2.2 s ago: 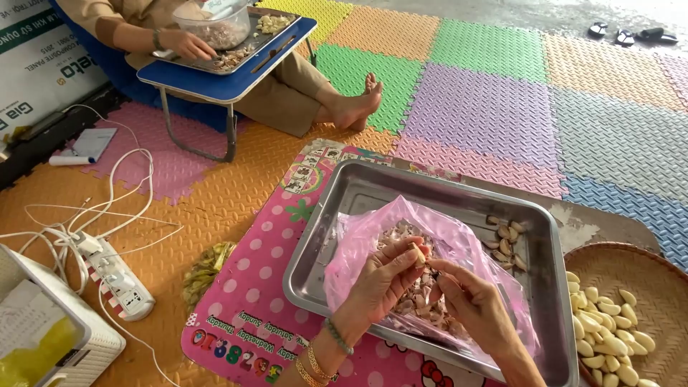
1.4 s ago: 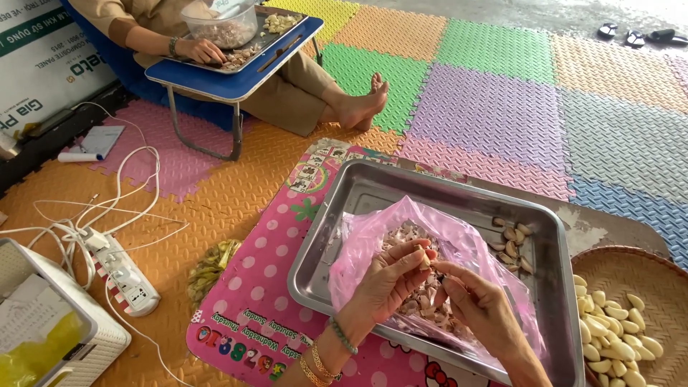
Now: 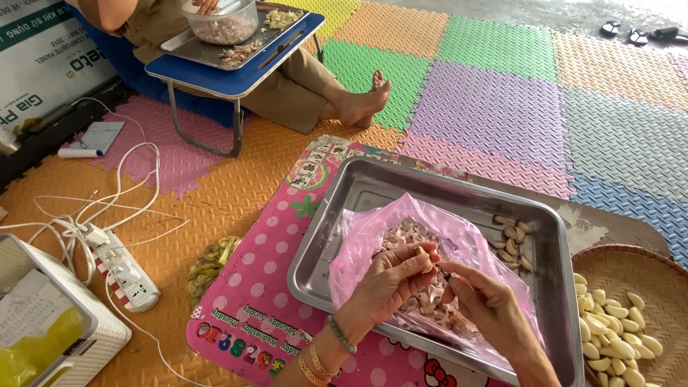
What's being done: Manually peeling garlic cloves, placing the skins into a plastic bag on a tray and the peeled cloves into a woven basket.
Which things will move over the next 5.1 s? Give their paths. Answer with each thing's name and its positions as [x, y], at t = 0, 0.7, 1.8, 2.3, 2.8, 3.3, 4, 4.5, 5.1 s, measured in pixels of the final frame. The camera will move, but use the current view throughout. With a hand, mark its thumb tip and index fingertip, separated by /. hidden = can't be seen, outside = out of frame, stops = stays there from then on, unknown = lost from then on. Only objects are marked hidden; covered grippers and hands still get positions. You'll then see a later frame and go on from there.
garlic clove: [428, 261] [436, 281] [450, 257] [460, 257] [463, 260] [451, 277] [419, 251] [420, 251] [423, 257]
small dark-handled knife: [446, 277] [480, 271] [468, 275] [473, 275] [478, 275] [484, 274] hidden hidden hidden
left hand: [422, 259]/[432, 246] [434, 282]/[449, 268] [444, 246]/[454, 234] [453, 249]/[461, 241] [458, 250]/[467, 243] [445, 267]/[456, 258] [409, 253]/[418, 233] [418, 262]/[421, 239] [417, 263]/[423, 243]
right hand: [455, 290]/[445, 263] [488, 281]/[479, 260] [472, 295]/[465, 259] [484, 299]/[473, 263] [489, 292]/[482, 264] [492, 288]/[482, 257] [460, 284]/[451, 258] [448, 292]/[439, 257] [448, 294]/[440, 261]

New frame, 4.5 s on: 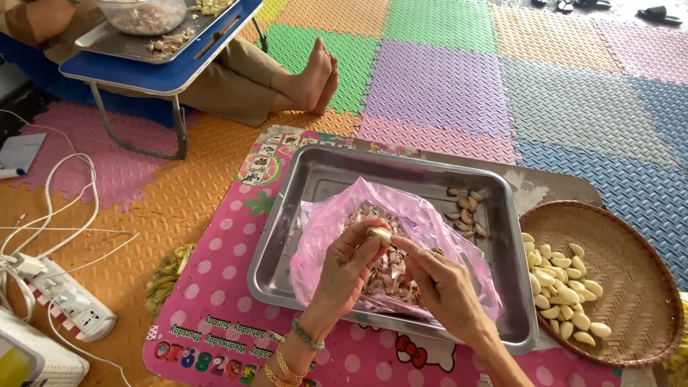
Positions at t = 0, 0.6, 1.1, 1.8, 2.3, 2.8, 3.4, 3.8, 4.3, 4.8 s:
garlic clove: [380, 234] [383, 240] [386, 245] [380, 239] [385, 245] [385, 250] stops
small dark-handled knife: hidden hidden hidden hidden hidden [428, 258] [418, 255] [414, 259] hidden hidden
left hand: [378, 246]/[379, 223] [378, 247]/[382, 226] [376, 247]/[381, 226] [372, 245]/[373, 231] [376, 249]/[378, 232] [375, 249]/[384, 229] [386, 263]/[384, 240] [386, 263]/[384, 238] [386, 264]/[376, 241] [388, 264]/[374, 248]

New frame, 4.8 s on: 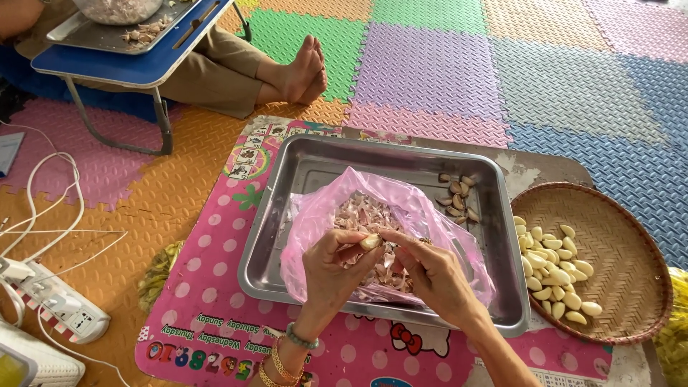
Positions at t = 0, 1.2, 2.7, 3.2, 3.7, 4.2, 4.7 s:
small dark-handled knife: hidden hidden [416, 230] [402, 246] [395, 243] [403, 237] [398, 249]
left hand: [378, 256]/[362, 241] [368, 248]/[365, 225] [371, 251]/[373, 233] stops
right hand: [402, 260]/[385, 233] [400, 268]/[383, 236] [421, 239]/[406, 215] [404, 250]/[383, 231] [399, 250]/[381, 230] [411, 236]/[394, 221] [406, 249]/[387, 232]

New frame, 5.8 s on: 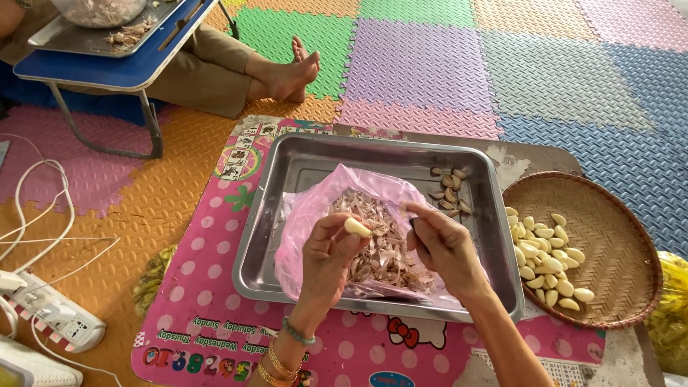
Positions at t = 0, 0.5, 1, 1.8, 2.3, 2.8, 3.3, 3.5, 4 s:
garlic clove: [357, 228] [368, 229] [371, 233] [373, 233] [370, 237] [373, 238] [374, 239] [375, 239] [371, 230]
small dark-handled knife: [414, 226] [400, 235] [399, 239] [404, 238] [400, 242] [399, 241] [399, 241] [399, 241] [403, 235]
left hand: [355, 234]/[349, 218] [366, 237]/[365, 216] [375, 249]/[372, 221] [368, 242]/[372, 221] [371, 247]/[374, 224] [373, 248]/[376, 224] [376, 256]/[376, 229] [375, 256]/[377, 229] [368, 243]/[371, 216]
right hand: [422, 222]/[407, 207] [405, 239]/[389, 222] [405, 243]/[385, 224] [411, 244]/[392, 225] [407, 249]/[384, 231] [414, 238]/[395, 222] [407, 245]/[387, 231] [408, 245]/[387, 232] [409, 241]/[391, 223]

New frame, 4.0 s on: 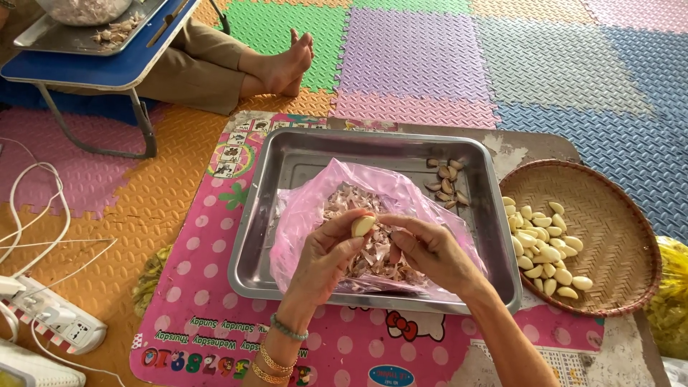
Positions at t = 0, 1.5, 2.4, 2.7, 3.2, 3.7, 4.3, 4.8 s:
small dark-handled knife: [396, 230] hidden [412, 231] [425, 251] [401, 238] hidden hidden hidden
left hand: [360, 239]/[363, 211] [377, 242]/[363, 216] [369, 237]/[363, 214] [362, 234]/[363, 216] stops
right hand: [402, 236]/[383, 218] [393, 236]/[375, 217] [420, 225]/[403, 210] [422, 230]/[406, 225] [408, 236]/[391, 221] [401, 243]/[386, 219] [394, 245]/[377, 223] [391, 243]/[374, 221]

